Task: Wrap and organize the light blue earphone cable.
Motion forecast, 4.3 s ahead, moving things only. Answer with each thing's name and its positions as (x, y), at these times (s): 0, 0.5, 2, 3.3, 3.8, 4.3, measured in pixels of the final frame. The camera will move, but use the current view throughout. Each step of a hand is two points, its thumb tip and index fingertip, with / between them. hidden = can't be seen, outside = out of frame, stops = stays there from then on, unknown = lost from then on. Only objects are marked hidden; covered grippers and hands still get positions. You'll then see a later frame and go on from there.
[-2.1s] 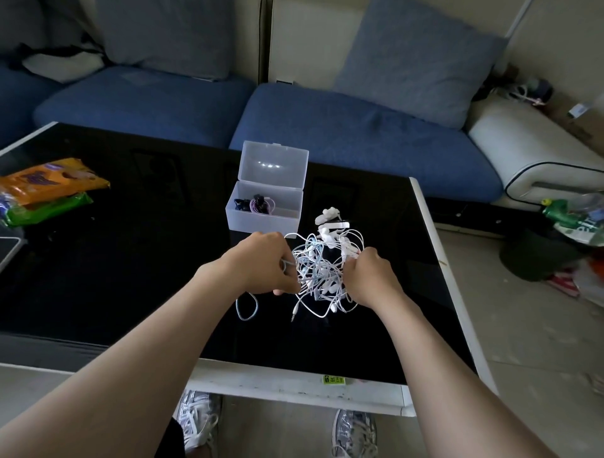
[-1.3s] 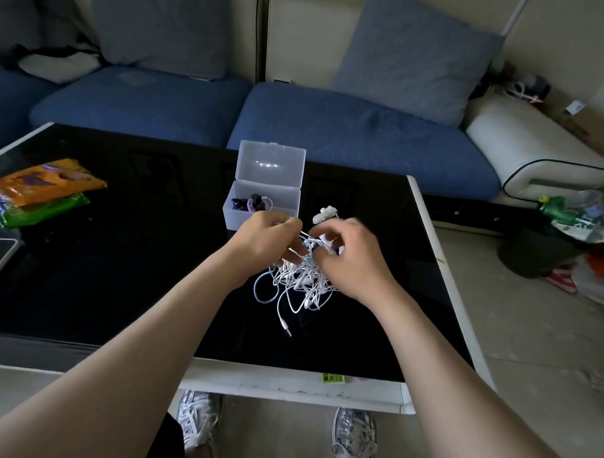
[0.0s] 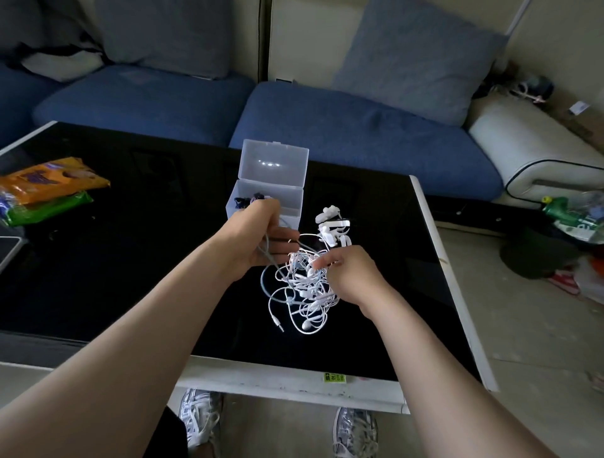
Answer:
light blue earphone cable: (265, 278) (292, 258) (241, 309) (233, 311) (235, 310) (228, 312)
tangled bundle of white earphones: (306, 287) (310, 292) (329, 290) (301, 285) (294, 271) (304, 273)
left hand: (277, 221)/(283, 226) (263, 245)/(246, 246) (320, 260)/(311, 269) (285, 255)/(282, 271) (280, 254)/(277, 271) (281, 253)/(268, 260)
right hand: (341, 271)/(315, 270) (327, 286)/(332, 272) (336, 244)/(336, 242) (303, 281)/(309, 295) (265, 310)/(291, 305) (330, 259)/(327, 277)

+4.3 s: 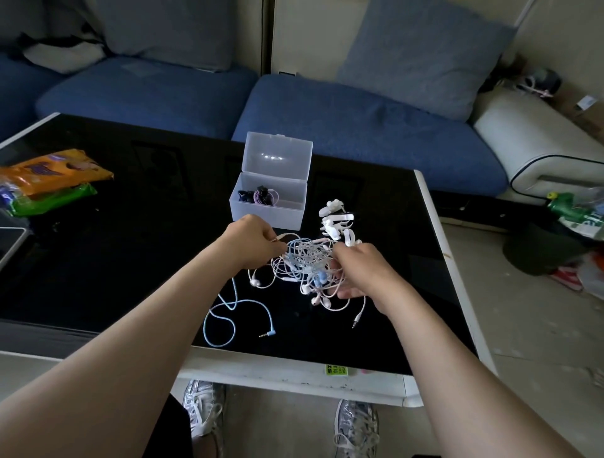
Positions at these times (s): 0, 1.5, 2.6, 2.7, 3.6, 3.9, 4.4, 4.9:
light blue earphone cable: (232, 304) (239, 301) (241, 300) (242, 300) (244, 301) (245, 300) (248, 301) (336, 209)
tangled bundle of white earphones: (308, 266) (316, 263) (296, 262) (297, 263) (307, 271) (309, 271) (298, 276) (302, 273)
left hand: (285, 246)/(272, 252) (304, 232)/(304, 246) (285, 228)/(290, 239) (294, 228)/(293, 244) (321, 236)/(324, 231) (306, 245)/(298, 250) (316, 234)/(310, 252) (301, 235)/(287, 249)
right hand: (334, 252)/(331, 271) (348, 236)/(348, 226) (300, 263)/(311, 250) (300, 252)/(316, 241) (330, 233)/(319, 223) (346, 204)/(344, 204) (326, 253)/(330, 214) (389, 194)/(381, 187)

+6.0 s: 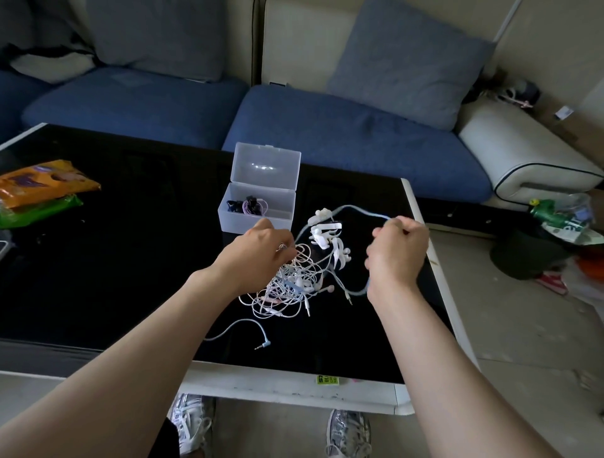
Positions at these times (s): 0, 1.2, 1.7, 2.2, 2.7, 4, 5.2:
light blue earphone cable: (354, 208) (337, 326) (362, 225) (335, 313) (337, 313) (319, 295) (311, 300)
left hand: (296, 249)/(290, 254) (302, 245)/(294, 249) (302, 255)/(296, 257) (294, 263)/(294, 258) (294, 268)/(298, 252) (311, 247)/(305, 236) (299, 231)/(294, 253)
right hand: (395, 229)/(389, 222) (303, 254)/(314, 269) (395, 205)/(384, 208) (298, 257)/(300, 270) (315, 254)/(308, 272) (312, 237)/(310, 239) (310, 235)/(308, 234)

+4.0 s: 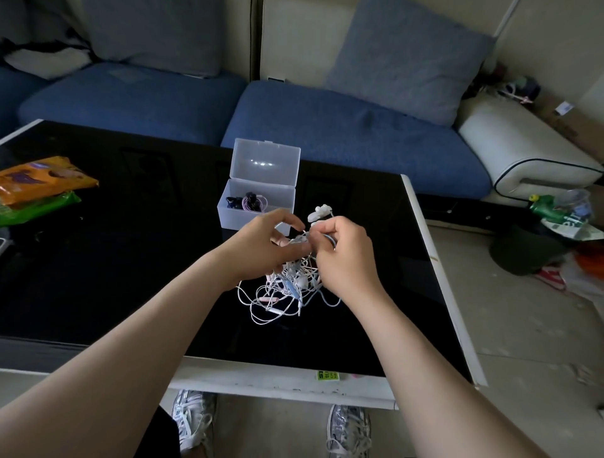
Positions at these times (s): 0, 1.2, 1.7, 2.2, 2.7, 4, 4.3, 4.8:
light blue earphone cable: (319, 291) (312, 296) (311, 294) (328, 289) (276, 280) (334, 335) (343, 332) (341, 332)
tangled bundle of white earphones: (286, 283) (284, 281) (281, 285) (273, 282) (265, 282) (273, 299) stops
left hand: (311, 243)/(305, 232) (299, 227)/(294, 249) (298, 235)/(295, 256) (268, 224)/(264, 245) (258, 217)/(256, 236) (257, 270)/(290, 270) (291, 263)/(278, 270) (275, 270)/(276, 273)
right hand: (312, 233)/(310, 235) (311, 231)/(308, 230) (308, 235)/(304, 234) (366, 243)/(367, 240) (299, 288)/(293, 281) (308, 307)/(301, 315) (311, 280)/(313, 302) (313, 282)/(311, 291)

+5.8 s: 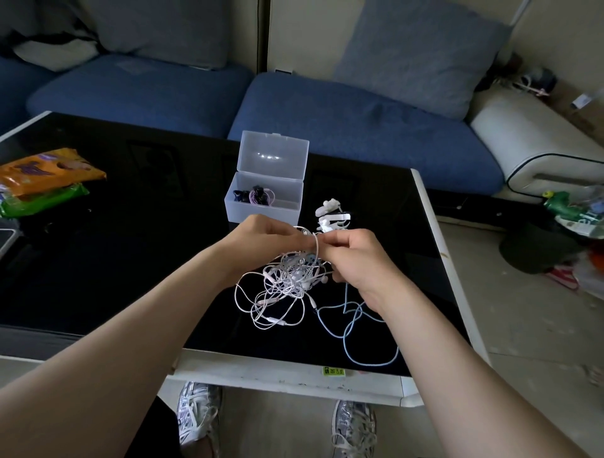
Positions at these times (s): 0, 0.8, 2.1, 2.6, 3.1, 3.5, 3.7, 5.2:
tangled bundle of white earphones: (286, 281) (289, 276) (289, 286) (292, 281) (290, 281) (293, 266) (293, 265) (294, 287)
left hand: (315, 240)/(312, 248) (287, 228)/(296, 239) (284, 220)/(290, 225) (287, 242)/(291, 229) (260, 225)/(271, 216) (237, 216)/(252, 205) (233, 218)/(245, 218) (298, 225)/(300, 224)
right hand: (309, 240)/(307, 243) (308, 239)/(313, 250) (313, 237)/(314, 242) (318, 236)/(316, 241) (309, 253)/(303, 254) (330, 237)/(326, 243) (320, 226)/(328, 241) (304, 228)/(306, 238)

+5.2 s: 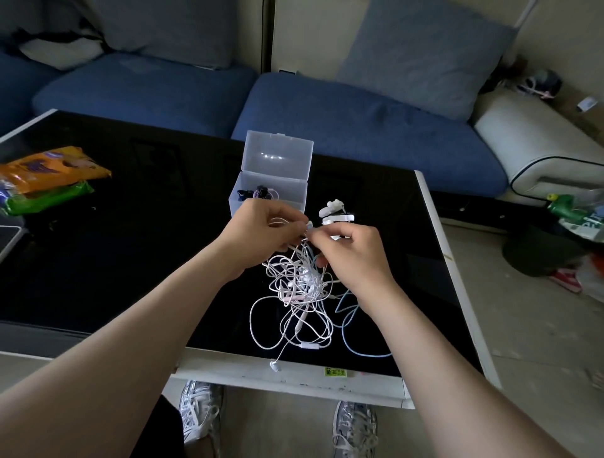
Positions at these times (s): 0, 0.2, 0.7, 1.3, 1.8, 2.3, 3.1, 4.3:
light blue earphone cable: (347, 316) (348, 317) (347, 322) (346, 316) (346, 314) (346, 313) (344, 311) (350, 304)
tangled bundle of white earphones: (298, 288) (299, 288) (299, 292) (304, 285) (301, 285) (301, 283) (301, 286) (300, 266)
left hand: (302, 225)/(305, 225) (301, 236)/(305, 226) (310, 244)/(307, 240) (304, 231)/(300, 227) (299, 237)/(297, 222) (312, 229)/(308, 222) (282, 210)/(285, 221) (247, 211)/(258, 221)
right hand: (308, 228)/(311, 238) (315, 229)/(314, 249) (323, 238)/(329, 250) (324, 226)/(321, 248) (318, 233)/(325, 261) (323, 235)/(323, 252) (330, 230)/(329, 247) (353, 218)/(344, 224)

